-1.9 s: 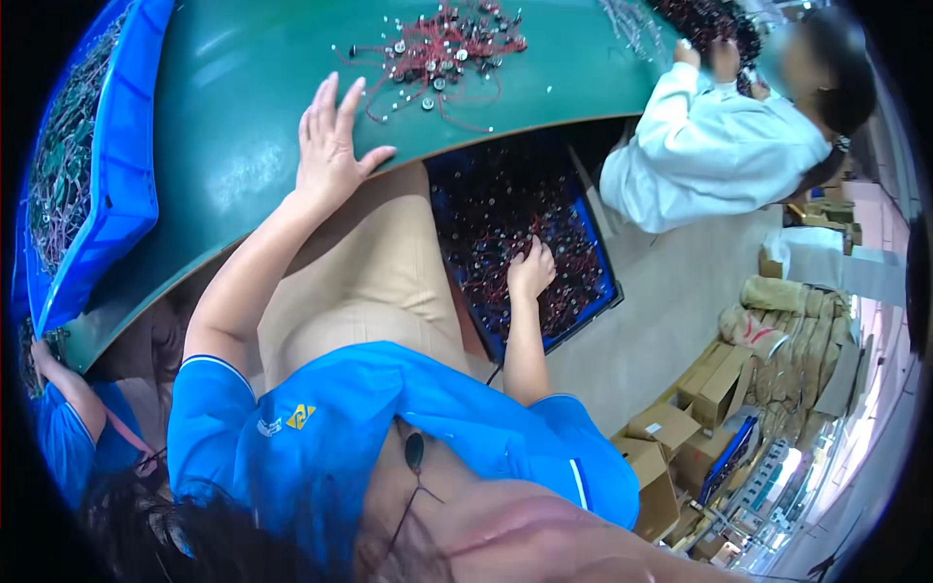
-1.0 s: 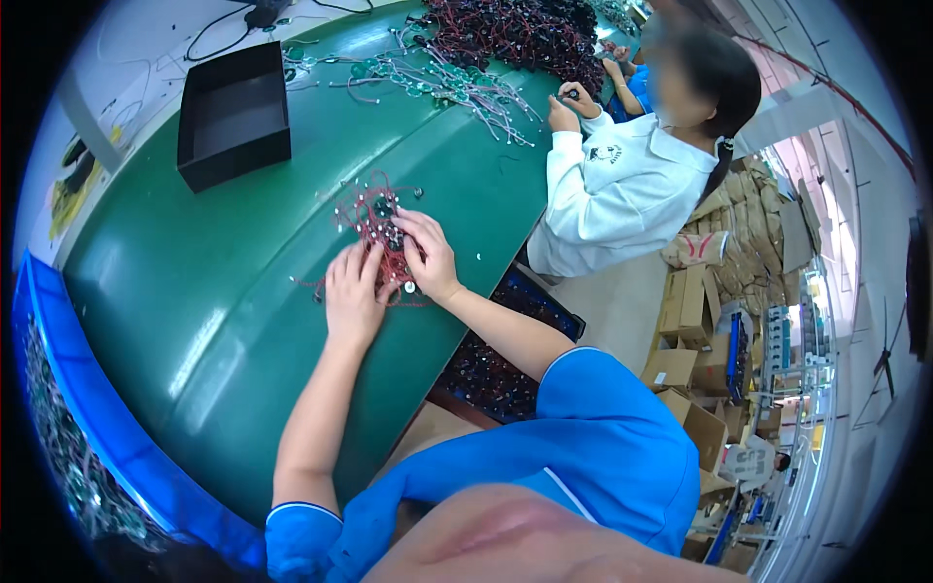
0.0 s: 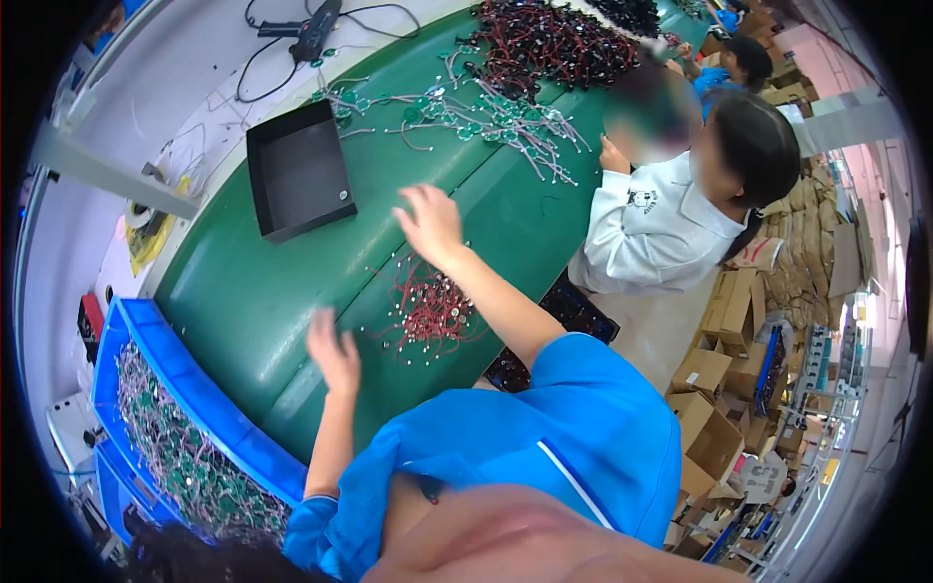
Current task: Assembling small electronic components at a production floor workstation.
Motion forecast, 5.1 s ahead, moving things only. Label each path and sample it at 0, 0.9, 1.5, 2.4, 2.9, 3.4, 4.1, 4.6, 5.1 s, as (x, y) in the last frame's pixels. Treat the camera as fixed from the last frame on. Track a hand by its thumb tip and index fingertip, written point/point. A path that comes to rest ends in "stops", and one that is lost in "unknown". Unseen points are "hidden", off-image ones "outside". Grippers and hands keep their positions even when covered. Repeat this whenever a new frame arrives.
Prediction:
shallow black box: (300, 171) (320, 145) (555, 8) (590, 24) (600, 33) stops
left hand: (347, 338)/(331, 314) (307, 324)/(295, 309) (370, 187)/(363, 162) stops
right hand: (394, 218)/(401, 193) (366, 187)/(381, 155) (577, 23)/(599, 14) (564, 26)/(574, 36) (580, 12)/(587, 23) (562, 21)/(569, 35) (554, 20)/(559, 33) stops

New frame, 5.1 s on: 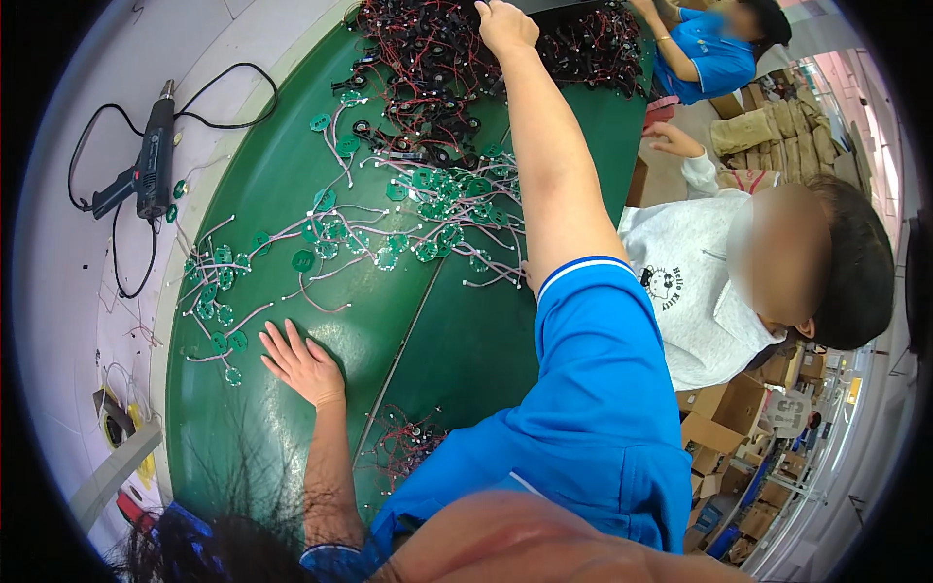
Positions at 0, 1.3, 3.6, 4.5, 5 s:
right hand: (478, 7)/(491, 20) (518, 0)/(531, 7) (506, 1)/(518, 8) unknown

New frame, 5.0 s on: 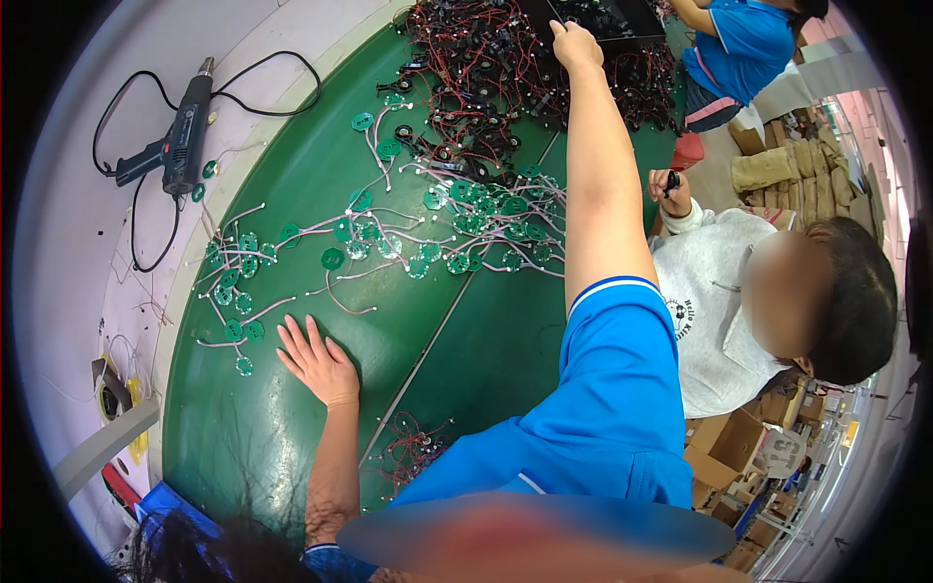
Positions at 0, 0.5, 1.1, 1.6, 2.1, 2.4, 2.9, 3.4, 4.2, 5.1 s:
shallow black box: (595, 20) (593, 19) (567, 10) (580, 20) (421, 338) (310, 517) (300, 568) (306, 570) outside hidden
batch of black plastic housings: (595, 15) (598, 14) (585, 2) (606, 9) (376, 325) (297, 476) (290, 548) (288, 546) (318, 552) (318, 552)
right hand: (551, 23)/(561, 33) (551, 28)/(562, 34) (557, 33)/(569, 34) (578, 40)/(590, 50) (455, 347)/(467, 339) (375, 522)/(380, 523) (342, 577)/(338, 580) outside outside (354, 483)/(341, 480)

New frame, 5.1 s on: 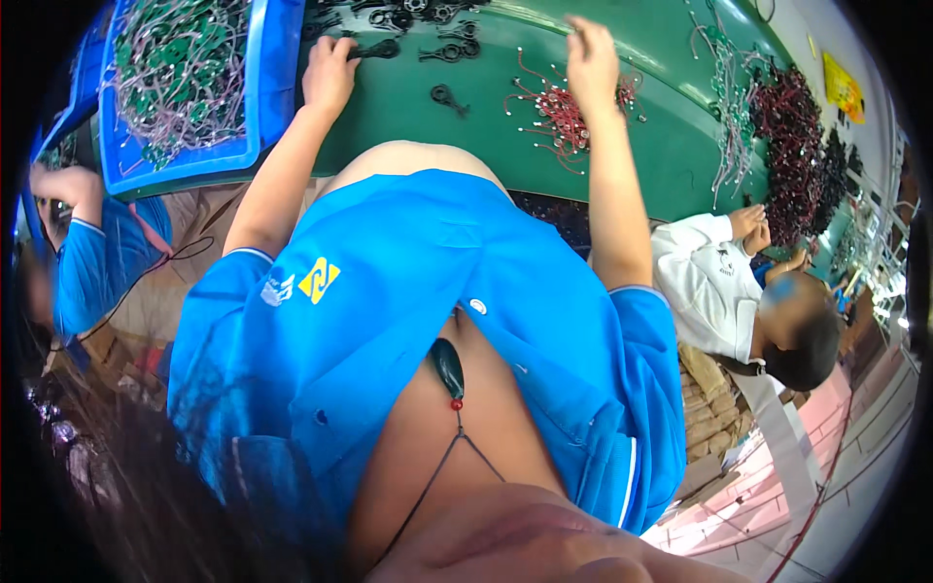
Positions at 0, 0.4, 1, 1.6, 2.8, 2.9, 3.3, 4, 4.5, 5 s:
black plastic ring housing: (448, 99) (448, 91) (427, 98) (444, 92) (404, 246) (405, 242) (413, 225) (422, 196) (421, 193) (429, 195)
small round component with red wire: hidden hidden hidden (643, 130) (436, 260) (435, 259) (407, 247) (418, 216) (413, 217) (422, 216)
left hand: (350, 63)/(350, 36) (383, 76)/(384, 48) (429, 109)/(435, 88) (432, 101)/(442, 84) (396, 263)/(403, 258) (396, 262)/(404, 256) (403, 245)/(413, 235) (409, 216)/(422, 199) stops
right hand: (571, 37)/(567, 23) (460, 105)/(460, 88) (540, 158)/(537, 145) (655, 125)/(661, 125) (434, 264)/(437, 253) (434, 265)/(437, 254) (410, 257)/(411, 247) (423, 220)/(424, 220) (421, 224)/(422, 225) (424, 224)/(425, 229)

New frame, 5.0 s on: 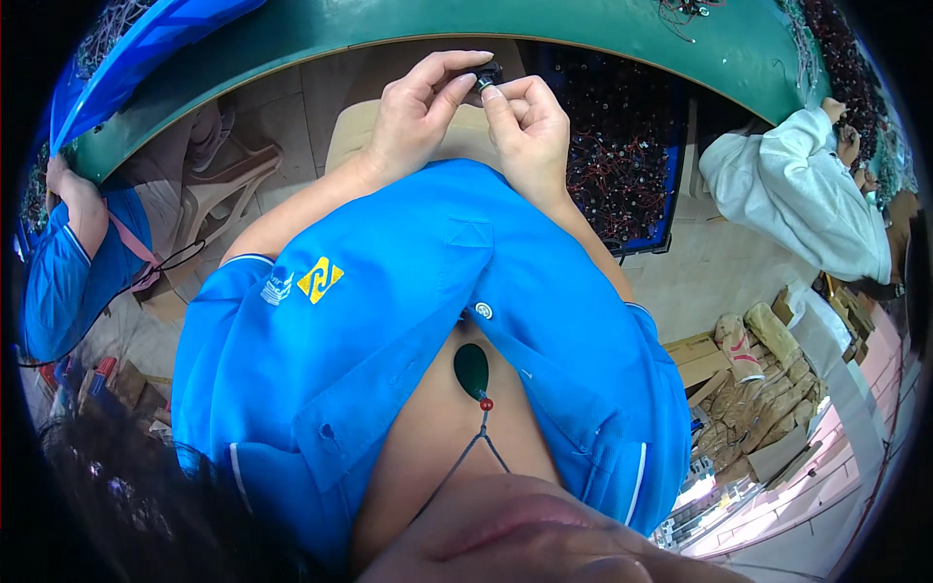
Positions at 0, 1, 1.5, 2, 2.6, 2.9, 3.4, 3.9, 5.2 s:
black plastic ring housing: (485, 79) (498, 79) (581, 102) hidden hidden hidden hidden hidden hidden
black plastic ring housing: hidden hidden hidden hidden outside outside (456, 34) (466, 53) (475, 73)
small round component with red wire: (485, 83) (499, 84) (582, 105) hidden hidden hidden hidden hidden hidden
small round component with red wire: hidden hidden hidden hidden outside outside (470, 43) (470, 65) (477, 77)
left hand: (472, 89)/(482, 57) (494, 90)/(507, 69) (537, 51)/(548, 32) outside outside outside (447, 33)/(461, 16) (456, 60)/(469, 31) (463, 85)/(482, 57)
right hand: (490, 98)/(493, 107) (503, 111)/(504, 114) (580, 125)/(582, 123) (649, 64)/(652, 55) outside unknown

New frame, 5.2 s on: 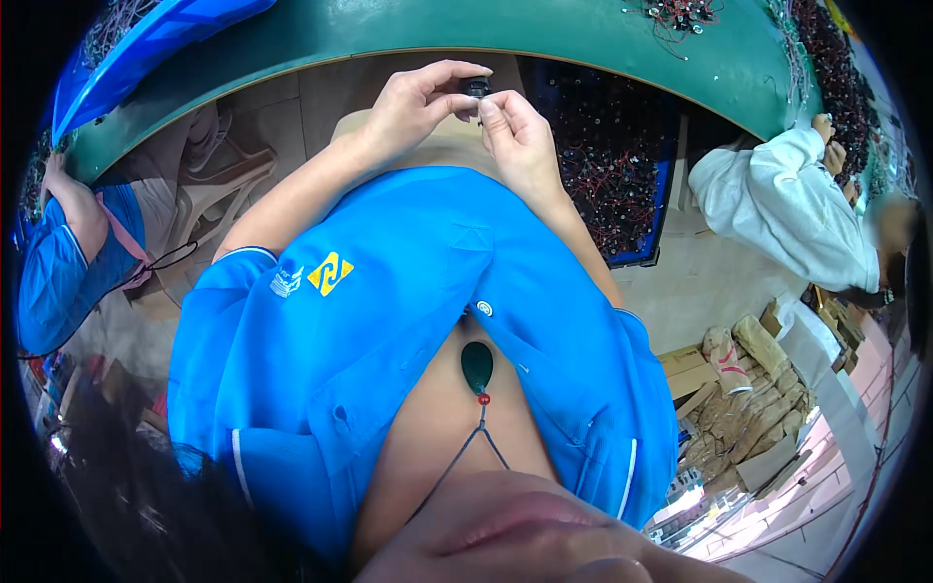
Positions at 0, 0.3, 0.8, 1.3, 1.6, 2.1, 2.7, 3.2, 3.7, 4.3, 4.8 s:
black plastic ring housing: (477, 89) (481, 102) (480, 103) (473, 89) (484, 89) (491, 90) (486, 94) (492, 92) (525, 107) hidden hidden
small round component with red wire: (478, 93) (483, 99) (482, 101) (475, 101) (484, 94) (491, 95) (489, 98) (496, 96) (527, 112) hidden hidden
left hand: (465, 101)/(484, 74) (471, 109)/(492, 86) (469, 101)/(489, 86) (462, 88)/(480, 70) (472, 90)/(490, 69) (476, 99)/(495, 75) (477, 106)/(495, 81) (489, 99)/(504, 80) (519, 110)/(537, 95) outside outside
right hand: (484, 108)/(478, 122) (487, 112)/(483, 127) (491, 114)/(485, 127) (487, 116)/(478, 123) (495, 106)/(480, 114) (500, 107)/(486, 117) (499, 107)/(479, 121) (500, 112)/(488, 122) (527, 127)/(516, 134) (664, 82)/(667, 78) (719, 49)/(718, 46)

